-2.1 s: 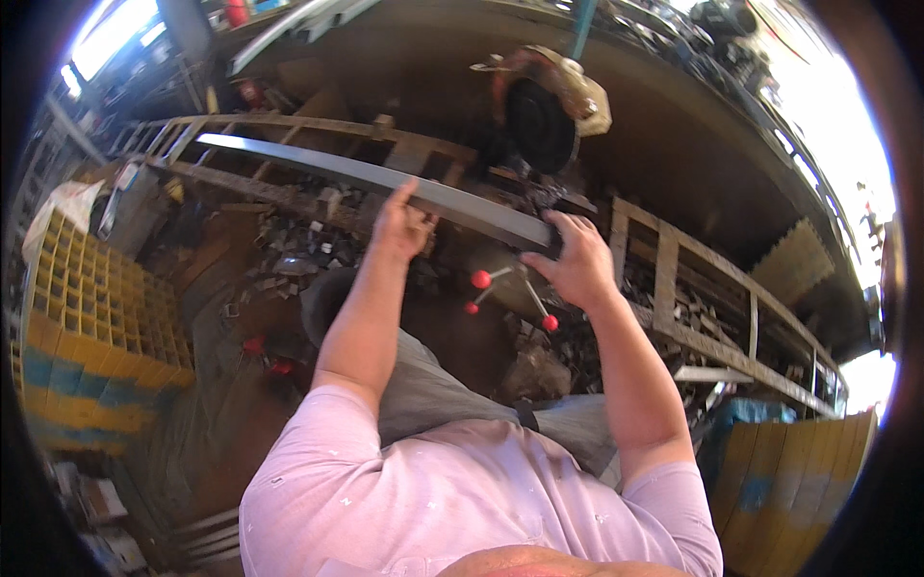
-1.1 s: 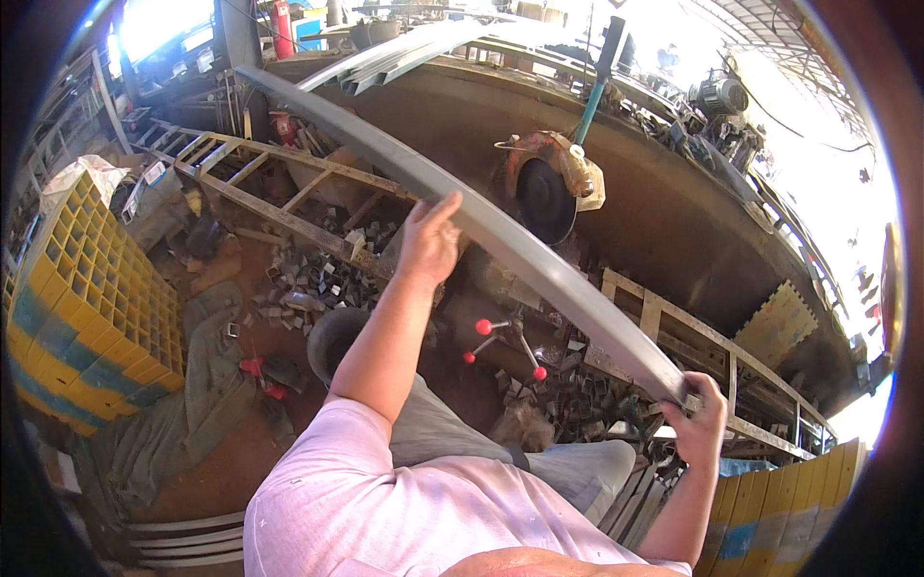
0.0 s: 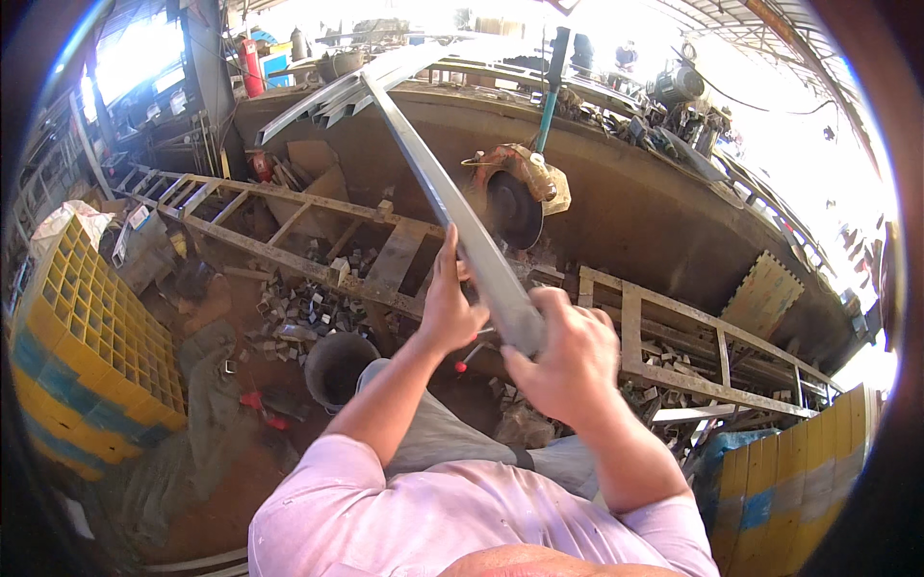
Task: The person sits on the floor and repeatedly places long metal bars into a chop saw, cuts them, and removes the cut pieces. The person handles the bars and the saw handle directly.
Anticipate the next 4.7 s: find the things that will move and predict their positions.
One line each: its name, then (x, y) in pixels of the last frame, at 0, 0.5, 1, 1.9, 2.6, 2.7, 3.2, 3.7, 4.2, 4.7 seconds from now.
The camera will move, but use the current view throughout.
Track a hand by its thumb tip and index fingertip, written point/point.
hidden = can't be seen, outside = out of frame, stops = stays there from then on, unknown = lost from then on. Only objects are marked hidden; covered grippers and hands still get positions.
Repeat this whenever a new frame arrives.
long square metal tube: (429, 176) (305, 154) (314, 114) hidden hidden hidden hidden hidden hidden hidden
long square metal tube: (224, 555) (224, 555) (224, 555) (224, 555) (224, 555) (292, 481) (276, 474) (237, 457) (233, 534) (250, 573)
left hand: (478, 286)/(444, 224) (249, 312)/(241, 305) (267, 182)/(267, 188) (348, 512)/(336, 509) (402, 504)/(393, 492) (406, 508)/(397, 495) (394, 500)/(392, 493) (326, 421)/(317, 405) (390, 408)/(358, 378) (258, 521)/(266, 526)
right hand: (516, 350)/(539, 304) (460, 366)/(474, 320) (565, 428)/(581, 414) (550, 434)/(551, 417) (564, 439)/(566, 425) (561, 439)/(563, 425) (553, 431)/(553, 417) (517, 389)/(516, 373) (447, 330)/(425, 346) (599, 257)/(573, 259)

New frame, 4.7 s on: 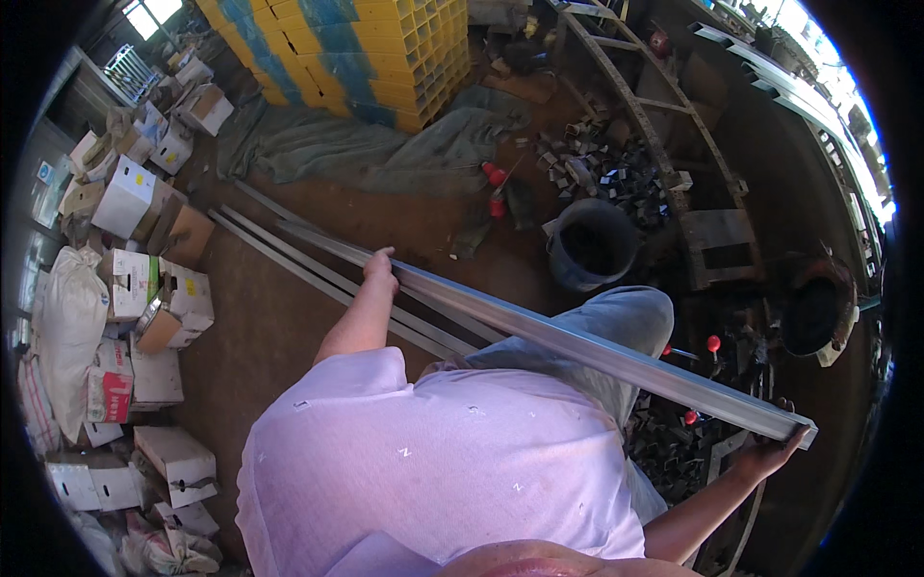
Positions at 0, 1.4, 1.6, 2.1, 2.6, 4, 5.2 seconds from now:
long square metal tube: (411, 278) (756, 223) (762, 254) (776, 266) (773, 270) (738, 221) (746, 251)
three-spoke vise handle with red knobs: (696, 369) (696, 369) (696, 369) (696, 369) (696, 369) (696, 369) (675, 384)
left hand: (399, 244)/(397, 252) (710, 187)/(706, 188) (725, 227)/(717, 224) (748, 269)/(736, 252) (741, 266)/(731, 243) (738, 279)/(746, 281) (739, 268)/(748, 275)
right hand: (805, 435)/(795, 410) outside (694, 575)/(697, 564) (760, 482)/(757, 476) (753, 475)/(745, 471) (731, 487)/(746, 478) (632, 341)/(640, 358)

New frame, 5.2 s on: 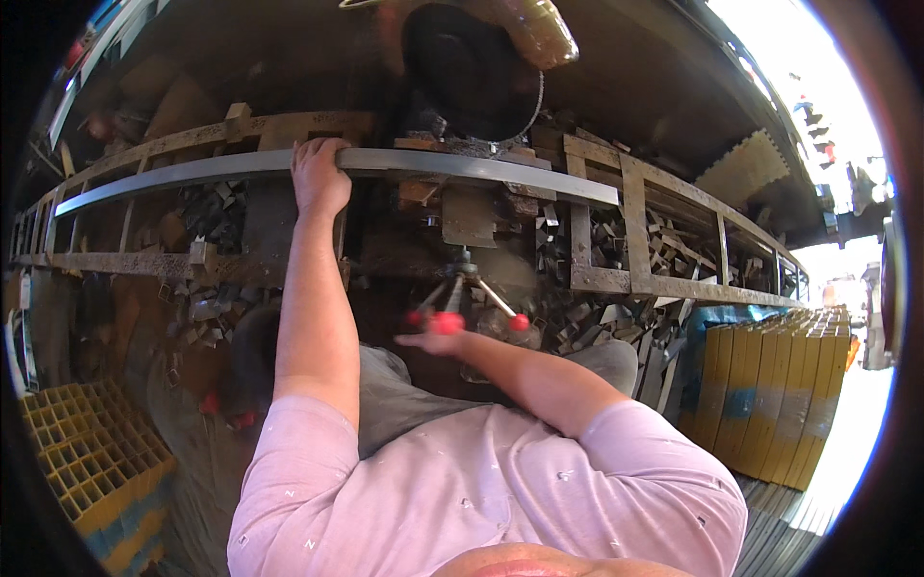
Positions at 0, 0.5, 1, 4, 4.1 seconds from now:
long square metal tube: (303, 159) (307, 162) (279, 168) stops
chop saw head with teal lever: (476, 50) (476, 50) (476, 50) (495, 74) (495, 70)
left hand: (331, 160)/(344, 143) (325, 170)/(338, 147) (419, 242)/(411, 224) (382, 248)/(364, 254) (382, 249)/(364, 254)
right hand: (396, 340)/(418, 309) (454, 318)/(479, 278) (472, 327)/(496, 310) unknown

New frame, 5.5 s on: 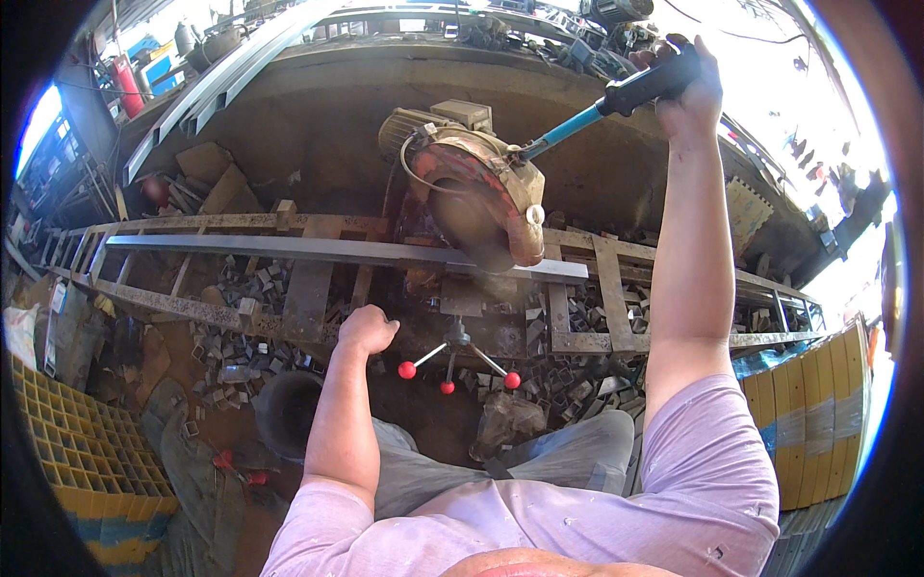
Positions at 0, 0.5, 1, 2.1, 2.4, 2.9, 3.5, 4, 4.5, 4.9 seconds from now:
chop saw head with teal lever: (476, 190) (481, 202) (482, 207) (484, 212) (484, 213) (484, 214) (473, 188) (452, 159) stops
left hand: (396, 325)/(383, 329) (397, 325)/(383, 329) (396, 326)/(383, 330) (395, 327)/(382, 332) (394, 327)/(382, 331) (398, 326)/(385, 330) (438, 349)/(410, 357) (445, 383)/(423, 375) (438, 378)/(414, 369) (424, 370)/(408, 361)
right hand: (697, 40)/(668, 35) (722, 86)/(695, 71) (729, 107)/(703, 91) (733, 113)/(708, 99) (734, 120)/(710, 106) (737, 135)/(714, 123) (677, 15)/(643, 13) outside (506, 148)/(512, 138) (482, 363)/(480, 361)

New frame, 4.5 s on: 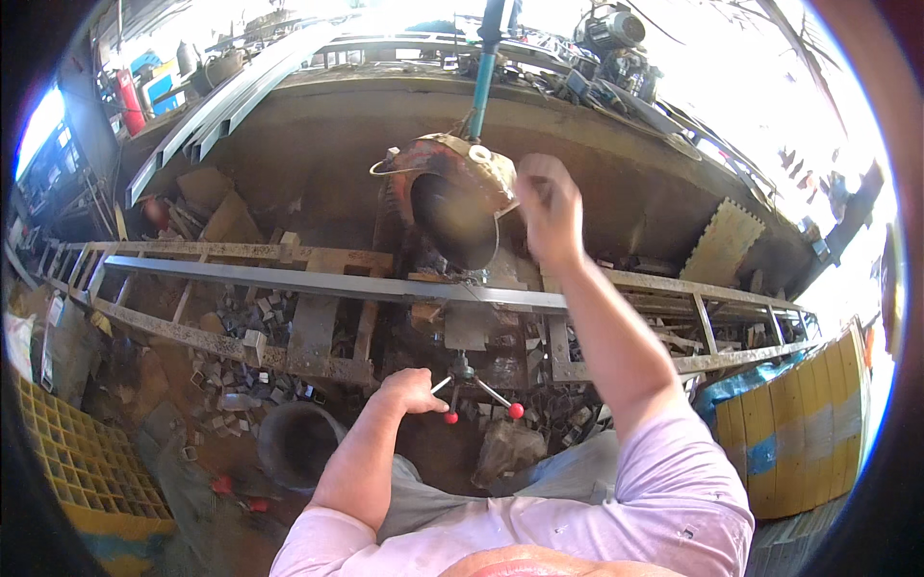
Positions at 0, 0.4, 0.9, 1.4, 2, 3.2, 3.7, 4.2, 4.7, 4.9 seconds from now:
long square metal tube: (313, 281) (313, 281) (313, 281) (313, 281) (313, 281) (313, 281) (297, 277) (305, 280) (323, 373) (314, 379)
short metal tube offcut: (530, 300) (530, 300) (530, 300) (519, 299) (668, 420) hidden hidden hidden hidden hidden
left hand: (443, 410)/(420, 401) (429, 402)/(413, 393) (461, 393)/(452, 405) (486, 409)/(466, 422) (455, 428)/(431, 406) (340, 313)/(341, 315) (348, 277)/(348, 280) (328, 281)/(331, 289) (364, 367)/(365, 379) (337, 368)/(349, 373)
right hand: (511, 188)/(517, 178) (485, 394)/(483, 391) (447, 402)/(454, 385) (557, 313)/(553, 293) (662, 457)/(670, 443) (609, 506)/(612, 504) (630, 496)/(631, 497) (633, 426)/(637, 409) (534, 439)/(534, 385) (542, 448)/(542, 406)

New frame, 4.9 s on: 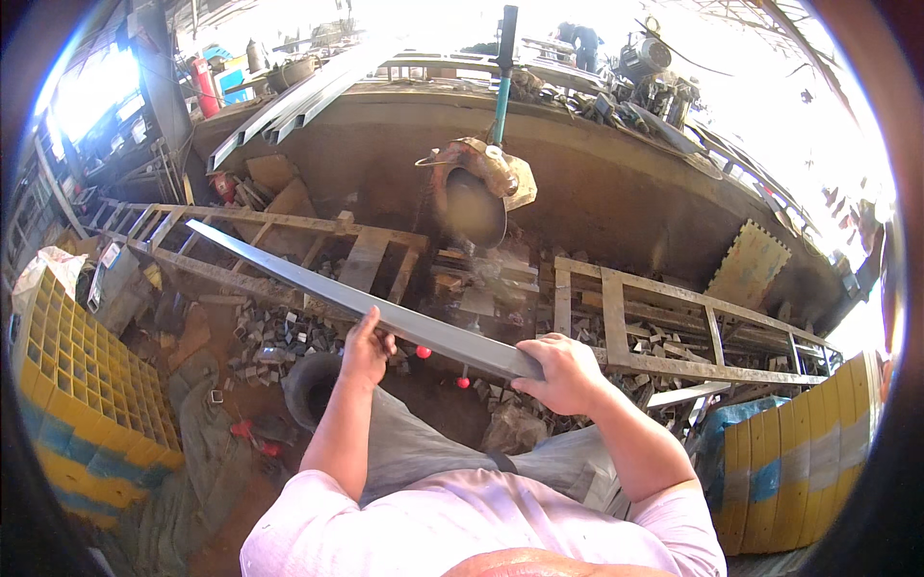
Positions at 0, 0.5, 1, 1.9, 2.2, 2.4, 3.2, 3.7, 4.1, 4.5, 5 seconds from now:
long square metal tube: (346, 296) (349, 315) (414, 229) (394, 186) (345, 200) (287, 184) (280, 117) hidden hidden hidden hidden
long square metal tube: hidden hidden (266, 532) (266, 532) (266, 532) (266, 532) (266, 532) (266, 532) (266, 532) (278, 506) (245, 483)
left hand: (366, 305)/(375, 314) (313, 292)/(329, 293) (436, 242)/(440, 229) (375, 161)/(390, 168) (369, 311)/(334, 279) (283, 350)/(269, 343) (306, 175)/(307, 179) (322, 473)/(313, 476) (375, 530)/(365, 527) (388, 517)/(386, 512) (343, 503)/(336, 492)
right hand: (519, 385)/(524, 349) (598, 429)/(602, 393) (703, 481)/(724, 438) (581, 441)/(556, 396) (410, 387)/(392, 352) (295, 417)/(285, 386) (526, 426)/(520, 426) (529, 437)/(524, 433) (536, 426)/(535, 425) (542, 427)/(546, 427) (520, 403)/(523, 398)

